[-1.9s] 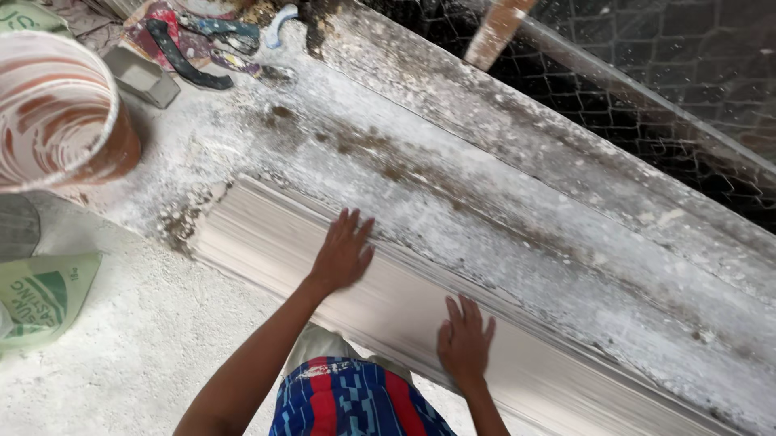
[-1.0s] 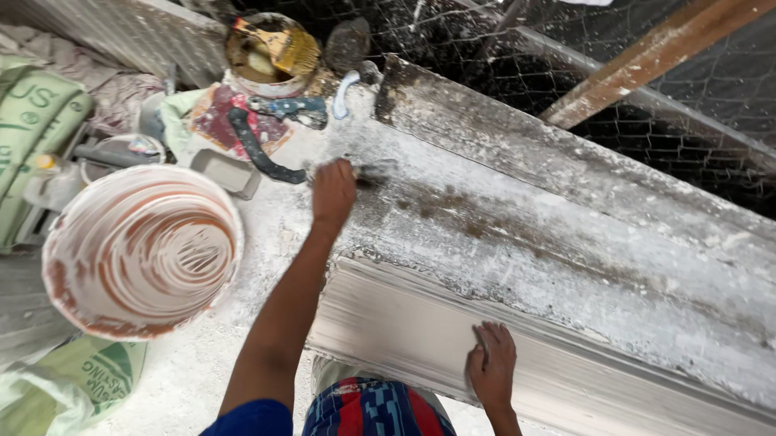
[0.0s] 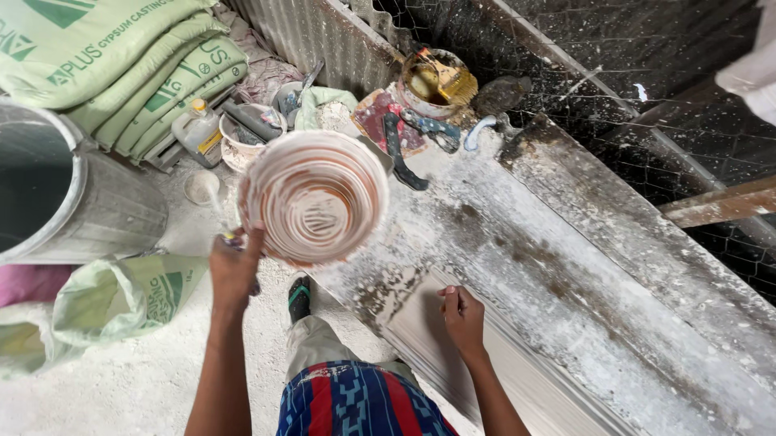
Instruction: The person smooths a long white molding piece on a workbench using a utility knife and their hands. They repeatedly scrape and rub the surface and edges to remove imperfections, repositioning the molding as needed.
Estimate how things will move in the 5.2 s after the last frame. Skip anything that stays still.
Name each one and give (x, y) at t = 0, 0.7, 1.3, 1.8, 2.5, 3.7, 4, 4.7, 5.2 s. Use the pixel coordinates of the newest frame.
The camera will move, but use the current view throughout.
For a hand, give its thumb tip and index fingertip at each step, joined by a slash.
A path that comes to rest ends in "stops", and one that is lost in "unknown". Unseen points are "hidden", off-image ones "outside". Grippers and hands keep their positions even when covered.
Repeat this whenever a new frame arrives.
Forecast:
plaster-coated orange bucket: (314, 200) (244, 121) (340, 109) (327, 125) stops
utility knife with purple handle: (234, 240) (150, 153) (300, 126) (303, 143) (360, 268) (372, 341) (379, 337) stops
left hand: (261, 224)/(245, 234) (190, 164)/(190, 166) (320, 124)/(294, 124) (316, 131)/(310, 141) (348, 295)/(350, 283) (361, 358)/(371, 337) (370, 354)/(375, 335) (372, 350)/(383, 328) (371, 355)/(388, 330)
right hand: (449, 288)/(439, 297) (411, 269)/(409, 271) (448, 322)/(462, 314) (444, 324)/(456, 316) (454, 318)/(464, 304) (389, 338)/(418, 298) (393, 338)/(423, 300) (402, 331)/(427, 298) (399, 338)/(423, 305)

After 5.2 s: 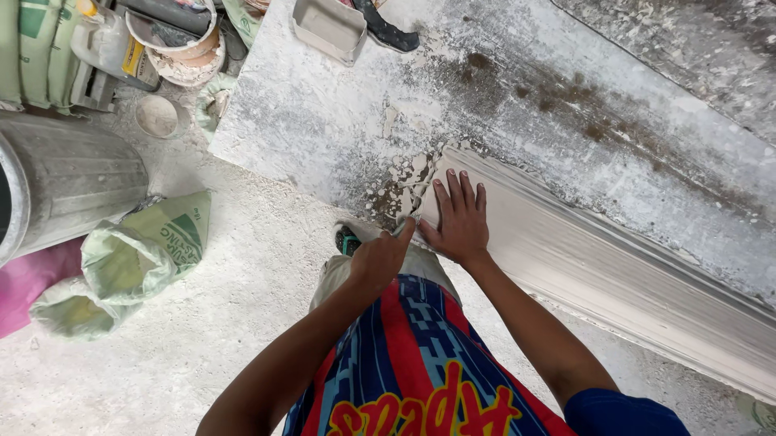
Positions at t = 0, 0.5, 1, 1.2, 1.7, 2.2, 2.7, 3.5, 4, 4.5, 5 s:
utility knife with purple handle: (400, 228) (404, 218) (403, 220) (403, 220) (403, 217) (403, 217) (403, 214) (403, 213) (405, 211) (407, 203) (405, 211)
left hand: (396, 245)/(407, 216) (399, 233)/(410, 209) (398, 237)/(408, 213) (402, 238)/(410, 210) (397, 233)/(409, 208) (400, 234)/(409, 207) (402, 231)/(412, 206) (398, 231)/(410, 205) (403, 230)/(412, 205) (403, 229)/(403, 195) (404, 230)/(411, 205)

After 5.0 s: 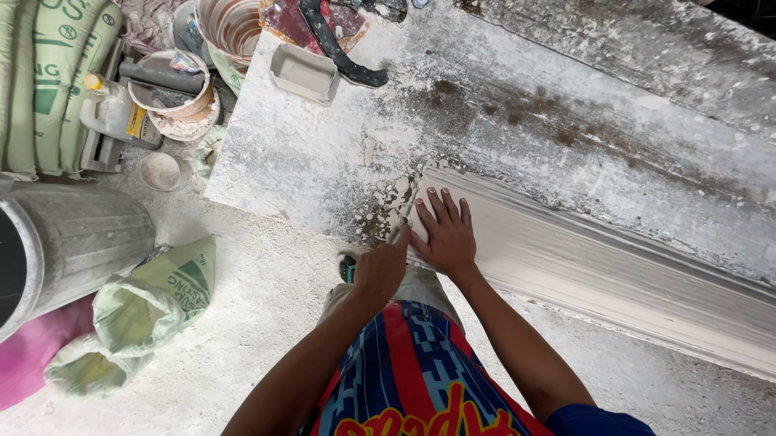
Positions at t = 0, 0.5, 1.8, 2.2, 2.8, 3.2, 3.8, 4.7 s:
left hand: (396, 252)/(401, 227) (404, 240)/(402, 216) (386, 257)/(387, 238) (393, 249)/(393, 234) (398, 244)/(398, 228) (392, 245)/(391, 233) (393, 253)/(392, 238) (391, 239)/(392, 225)
right hand: (410, 230)/(419, 201) (412, 227)/(421, 198) (415, 190)/(416, 208) (425, 210)/(434, 209) (426, 212)/(431, 207) (423, 211)/(427, 207) (421, 217)/(426, 213) (418, 206)/(421, 203)

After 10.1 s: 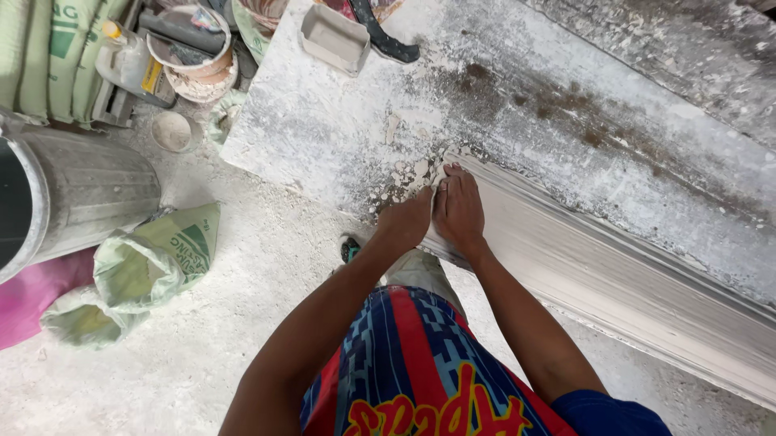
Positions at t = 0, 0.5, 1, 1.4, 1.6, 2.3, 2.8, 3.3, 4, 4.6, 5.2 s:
utility knife with purple handle: (429, 191) (416, 207) (421, 207) (430, 186) (426, 194) (425, 192) (422, 188) (419, 173) (425, 168) (426, 157) (522, 215)
left hand: (421, 213)/(422, 201) (404, 230)/(403, 214) (407, 221)/(407, 214) (422, 200)/(419, 194) (412, 209)/(414, 199) (430, 211)/(419, 200) (425, 215)/(414, 200) (410, 199)/(407, 181) (414, 186)/(411, 172) (436, 146)/(422, 135) (501, 222)/(497, 205)
right hand: (443, 187)/(444, 184) (433, 200)/(442, 203) (434, 207)/(438, 207) (438, 206)/(441, 204) (442, 200)/(454, 188) (429, 217)/(444, 187) (427, 214)/(443, 186) (427, 207)/(444, 180) (423, 205)/(440, 175) (450, 203)/(460, 172) (535, 230)/(521, 208)

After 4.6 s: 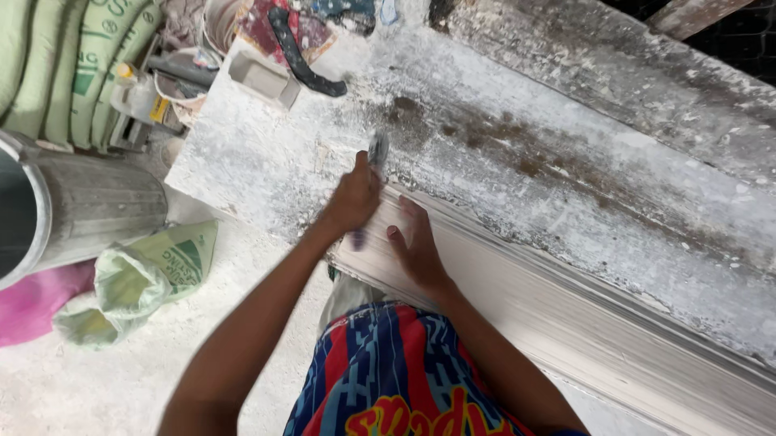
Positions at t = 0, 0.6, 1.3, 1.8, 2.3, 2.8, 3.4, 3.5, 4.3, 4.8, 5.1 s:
utility knife with purple handle: (370, 184) (467, 244) (404, 212) (389, 213) (410, 220) (509, 260) (633, 321) (674, 343) outside outside outside
left hand: (377, 174)/(368, 163) (447, 250)/(445, 233) (395, 223)/(389, 209) (392, 231)/(393, 226) (381, 210)/(409, 210) (499, 254)/(510, 256) (623, 317)/(633, 315) (666, 340)/(673, 335) outside outside outside
right hand: (387, 231)/(401, 200) (477, 261)/(467, 237) (426, 232)/(415, 206) (384, 256)/(400, 209) (525, 340)/(587, 356) (523, 337)/(590, 356) (508, 338)/(556, 341) (533, 365)/(564, 353) outside outside outside

